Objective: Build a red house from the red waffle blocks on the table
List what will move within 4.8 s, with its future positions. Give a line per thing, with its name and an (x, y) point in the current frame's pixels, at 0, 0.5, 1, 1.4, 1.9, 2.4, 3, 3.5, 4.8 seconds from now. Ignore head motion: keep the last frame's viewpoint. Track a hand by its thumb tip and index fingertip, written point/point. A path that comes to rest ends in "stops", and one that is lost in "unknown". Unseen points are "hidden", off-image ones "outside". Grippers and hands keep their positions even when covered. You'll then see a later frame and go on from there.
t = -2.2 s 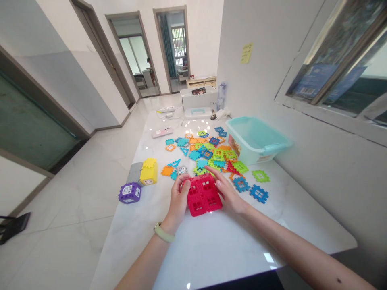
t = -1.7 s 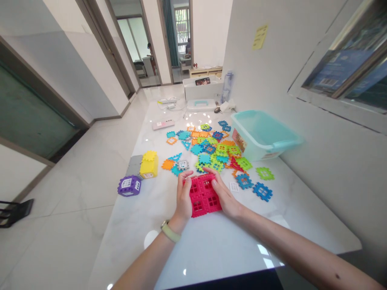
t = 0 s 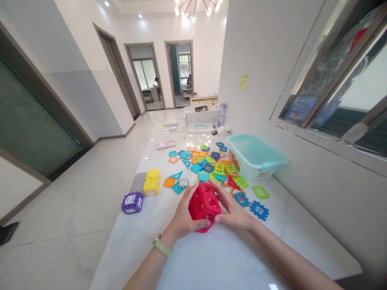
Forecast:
red waffle block assembly: (204, 206) (207, 203) (202, 197) (205, 197) (204, 199) stops
left hand: (211, 223)/(200, 184) (209, 214)/(196, 183) (203, 201)/(194, 182) (210, 220)/(197, 183) (206, 219)/(196, 188) (202, 223)/(197, 191) (201, 213)/(195, 194) (195, 200)/(190, 194) (193, 197)/(194, 195)
right hand: (217, 221)/(209, 181) (218, 197)/(214, 180) (207, 205)/(210, 178) (204, 211)/(211, 177) (209, 210)/(209, 180) (213, 218)/(209, 192) (214, 212)/(208, 190) (214, 201)/(208, 187) (213, 199)/(209, 192)

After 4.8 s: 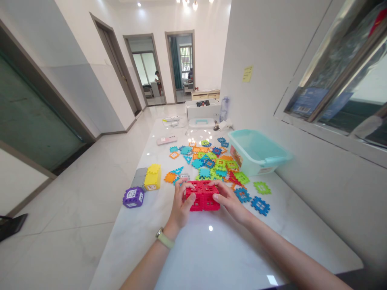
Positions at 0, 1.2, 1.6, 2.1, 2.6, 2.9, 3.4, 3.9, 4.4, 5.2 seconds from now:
red waffle block assembly: (203, 196) (205, 196) (205, 198) (205, 197) (207, 202) (207, 203) (208, 195) (209, 199) (205, 197) (206, 202)
left hand: (193, 193)/(194, 190) (192, 186)/(191, 179) (196, 188)/(191, 179) (199, 192)/(192, 181) (193, 191)/(194, 183) (194, 192)/(194, 184) (211, 214)/(198, 182) (212, 217)/(192, 180) (205, 218)/(187, 177) (211, 226)/(204, 184)
right hand: (214, 194)/(209, 188) (211, 196)/(212, 175) (211, 197)/(211, 177) (210, 192)/(210, 177) (214, 189)/(211, 178) (215, 189)/(211, 179) (217, 183)/(213, 176) (219, 184)/(211, 180) (216, 220)/(212, 179) (210, 225)/(207, 184)

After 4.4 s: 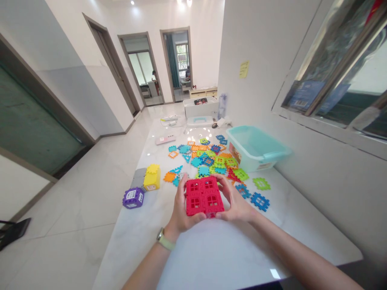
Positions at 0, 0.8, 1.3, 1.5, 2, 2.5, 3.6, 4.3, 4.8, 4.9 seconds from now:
red waffle block assembly: (204, 197) (205, 202) (203, 198) (202, 199) (204, 199) (205, 200) (202, 199) (195, 202) (193, 209) (188, 218)
left hand: (204, 218)/(186, 177) (211, 225)/(203, 183) (209, 217)/(199, 181) (209, 218)/(199, 180) (210, 219)/(197, 178) (208, 221)/(204, 189) (199, 214)/(193, 180) (195, 198)/(196, 185) (212, 224)/(205, 202) (207, 237)/(201, 213)
right hand: (215, 219)/(211, 178) (210, 224)/(206, 183) (211, 221)/(207, 175) (209, 221)/(204, 179) (210, 216)/(206, 183) (208, 222)/(203, 184) (215, 209)/(208, 182) (211, 214)/(203, 204) (211, 197)/(207, 198) (210, 199)/(207, 200)

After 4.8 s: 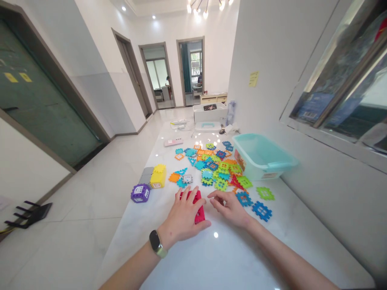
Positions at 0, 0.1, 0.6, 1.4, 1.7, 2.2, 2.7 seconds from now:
red waffle block assembly: (193, 208) (188, 216) (147, 235) (147, 229) (147, 224) stops
small red waffle piece: (235, 182) (235, 182) (235, 182) (235, 178) (234, 176) (229, 179) (224, 183)
left hand: (211, 225)/(206, 203) (205, 235)/(201, 213) (151, 253)/(157, 235) (149, 236)/(159, 214) (192, 187)/(197, 177) (226, 156)/(226, 150) (222, 161)/(222, 153)
right hand: (211, 199)/(208, 200) (211, 200)/(208, 201) (210, 204)/(206, 205) (236, 181)/(233, 181) (239, 175)/(233, 171) (223, 188)/(219, 187) (229, 181)/(223, 176)

